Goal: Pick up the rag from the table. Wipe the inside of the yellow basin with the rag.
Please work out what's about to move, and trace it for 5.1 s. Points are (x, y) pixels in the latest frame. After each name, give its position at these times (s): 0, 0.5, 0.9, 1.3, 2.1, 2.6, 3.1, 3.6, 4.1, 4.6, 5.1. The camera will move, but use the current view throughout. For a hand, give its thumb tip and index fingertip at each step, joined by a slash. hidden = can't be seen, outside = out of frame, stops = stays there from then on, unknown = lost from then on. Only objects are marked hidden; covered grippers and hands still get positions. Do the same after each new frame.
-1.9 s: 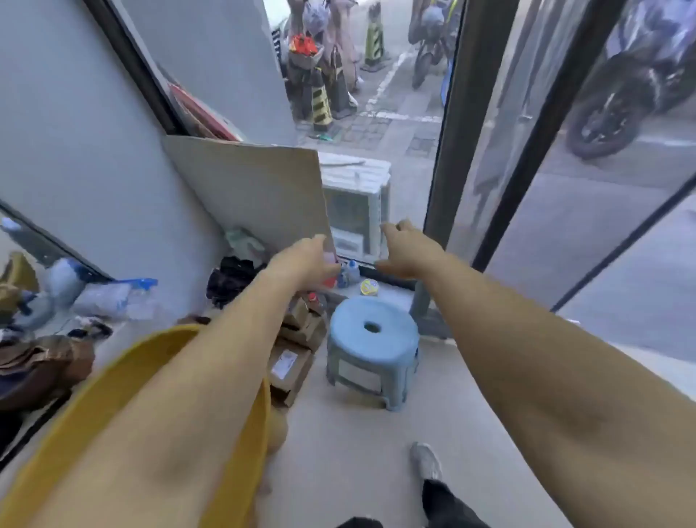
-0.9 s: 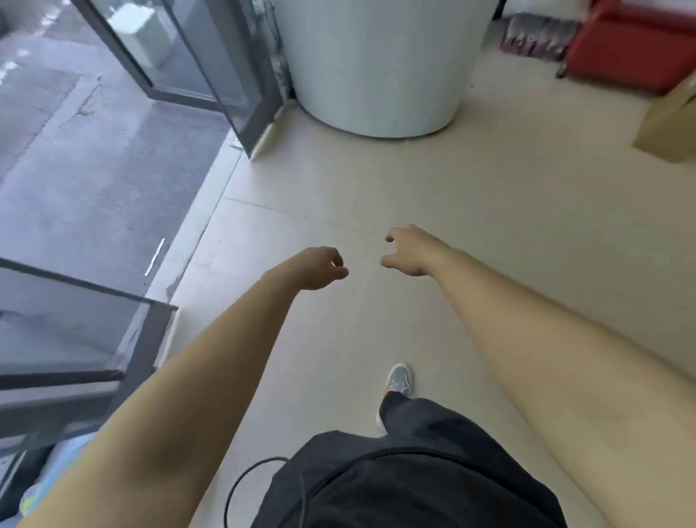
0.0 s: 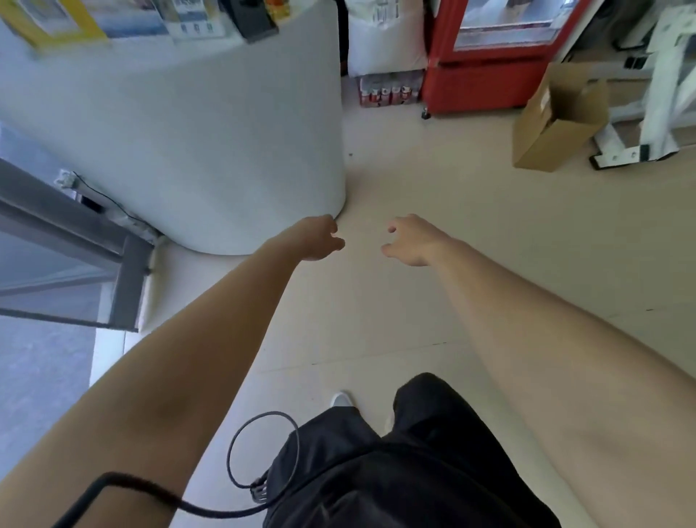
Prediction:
dark gray rag: hidden outside outside outside (389, 36) (474, 201) (539, 414) outside outside outside outside
left hand: (342, 243)/(333, 230) (377, 65)/(365, 60) outside outside (383, 30)/(373, 33) (484, 199)/(473, 226) (564, 428)/(561, 458) outside outside unknown
right hand: (384, 250)/(391, 230) (388, 63)/(390, 55) outside outside (382, 21)/(369, 30) (462, 185)/(456, 189) (516, 402)/(505, 410) outside outside outside outside

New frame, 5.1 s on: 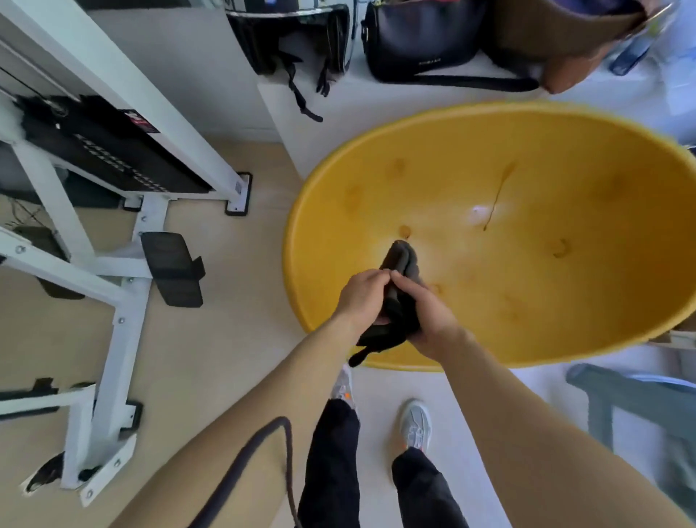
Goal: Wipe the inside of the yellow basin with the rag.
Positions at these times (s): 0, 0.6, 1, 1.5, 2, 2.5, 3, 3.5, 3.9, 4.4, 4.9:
dark gray rag: (398, 303) (346, 199) (351, 203) (338, 241) (353, 282) (330, 283) (344, 313) (364, 323) (379, 297) (391, 174) (407, 186)
left hand: (388, 271)/(399, 279) (313, 180)/(305, 193) (314, 179)/(306, 192) (305, 179)/(306, 189) (285, 233)/(289, 240) (281, 253)/(292, 258) (282, 254)/(288, 249) (301, 264)/(283, 243) (360, 275)/(353, 251) (363, 232)/(353, 202) (371, 248)/(360, 218)
right hand: (390, 276)/(382, 273) (333, 216)/(352, 194) (341, 207)/(364, 198) (316, 243)/(329, 221) (334, 305)/(337, 275) (316, 285)/(328, 265) (328, 319)/(339, 294) (345, 333)/(349, 308) (351, 321)/(353, 287) (382, 195)/(369, 179) (402, 202)/(385, 186)

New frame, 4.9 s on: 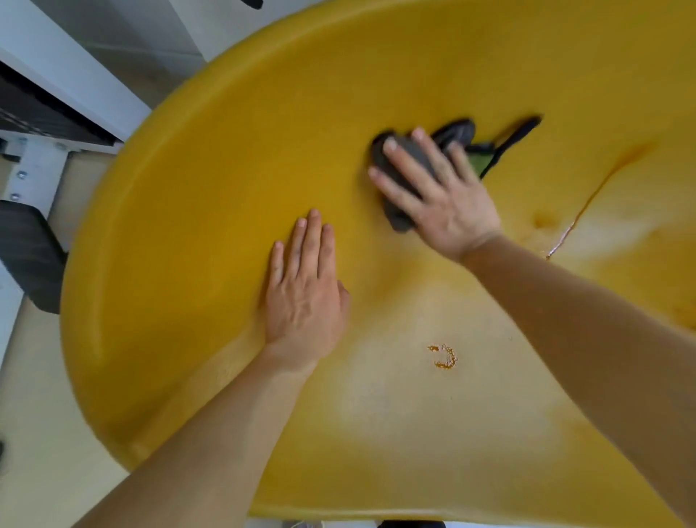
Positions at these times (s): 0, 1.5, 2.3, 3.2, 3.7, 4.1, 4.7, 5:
dark gray rag: (424, 169) (545, 372) (638, 363) outside (536, 301) (490, 325) (450, 345) (487, 170)
left hand: (338, 285)/(321, 224) (428, 403)/(438, 356) (564, 359)/(562, 311) (573, 317)/(555, 273) (470, 315)/(447, 282) (458, 319)/(442, 281) (382, 289)/(386, 228) (318, 229)/(308, 144)
right hand: (410, 199)/(378, 165) (532, 398)/(519, 357) (614, 391)/(601, 354) outside (550, 328)/(523, 310) (491, 363)/(469, 333) (451, 388)/(422, 356) (474, 194)/(460, 155)

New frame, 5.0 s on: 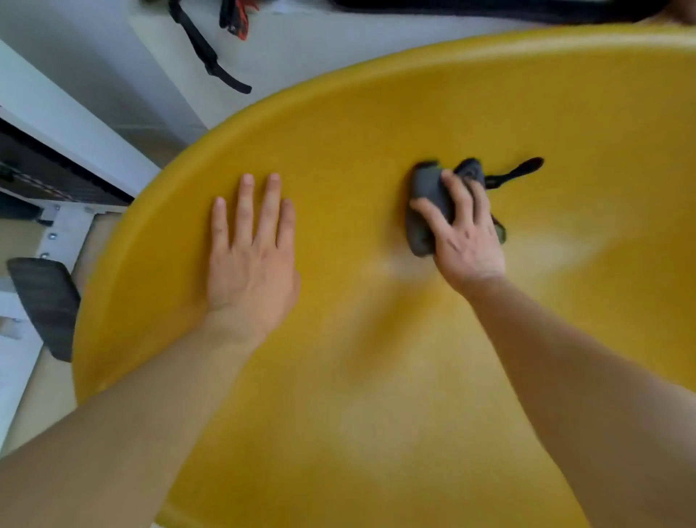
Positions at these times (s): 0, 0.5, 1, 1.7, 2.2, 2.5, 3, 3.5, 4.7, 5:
dark gray rag: (446, 205) (484, 144) (466, 242) (541, 260) (549, 412) (691, 447) (680, 480) outside outside outside
left hand: (297, 263)/(284, 193) (301, 298)/(296, 234) (353, 308)/(349, 246) (430, 338)/(427, 286) (387, 424)/(374, 372) (554, 439)/(537, 391) outside/(598, 437) outside outside/(658, 305) outside
right hand: (439, 225)/(421, 193) (476, 159)/(465, 133) (473, 272)/(447, 255) (544, 290)/(524, 259) (554, 451)/(527, 417) (652, 483)/(642, 438) outside outside outside outside

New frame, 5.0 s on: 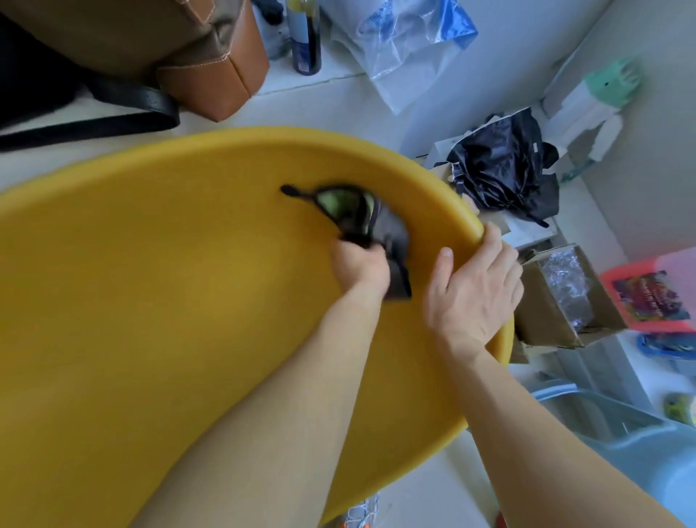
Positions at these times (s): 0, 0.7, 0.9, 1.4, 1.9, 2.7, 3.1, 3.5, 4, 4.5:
dark gray rag: (368, 231) (470, 436) (478, 439) (436, 411) (462, 387) (493, 400) (479, 318) (469, 293) (446, 258) (370, 215)
left hand: (377, 241)/(358, 241) (441, 390)/(465, 388) (442, 350)/(457, 387) (458, 316)/(471, 284) (500, 239)/(468, 229) (498, 264)/(456, 233) (480, 228)/(464, 231) (392, 196)/(385, 171) (329, 182)/(312, 159) (217, 177)/(203, 158)
right hand: (447, 249)/(492, 228) (492, 433)/(478, 428) (522, 453)/(508, 425) (427, 419)/(465, 411) (458, 378)/(481, 389) (487, 387)/(517, 387) (480, 322)/(518, 291) (469, 286)/(511, 267) (451, 266)/(484, 246) (381, 209)/(412, 180)

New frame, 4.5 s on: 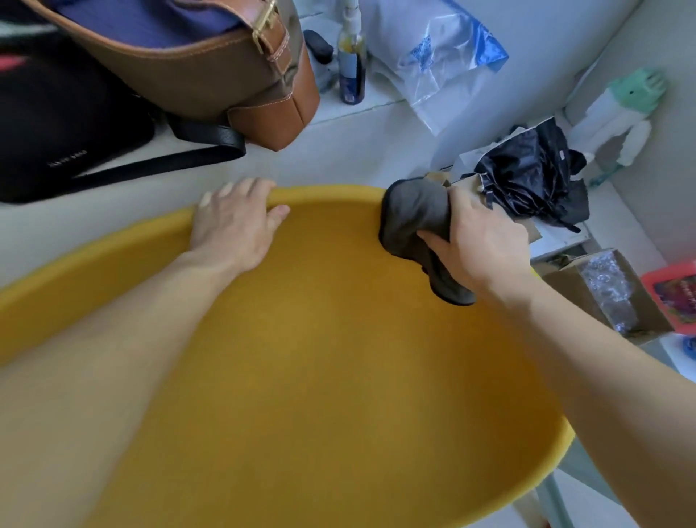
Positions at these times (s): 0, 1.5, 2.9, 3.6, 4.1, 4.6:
dark gray rag: (419, 229) outside outside outside outside outside
left hand: (281, 200)/(265, 184) outside outside outside outside outside
right hand: (430, 223)/(457, 195) outside (31, 335)/(12, 283) outside outside outside

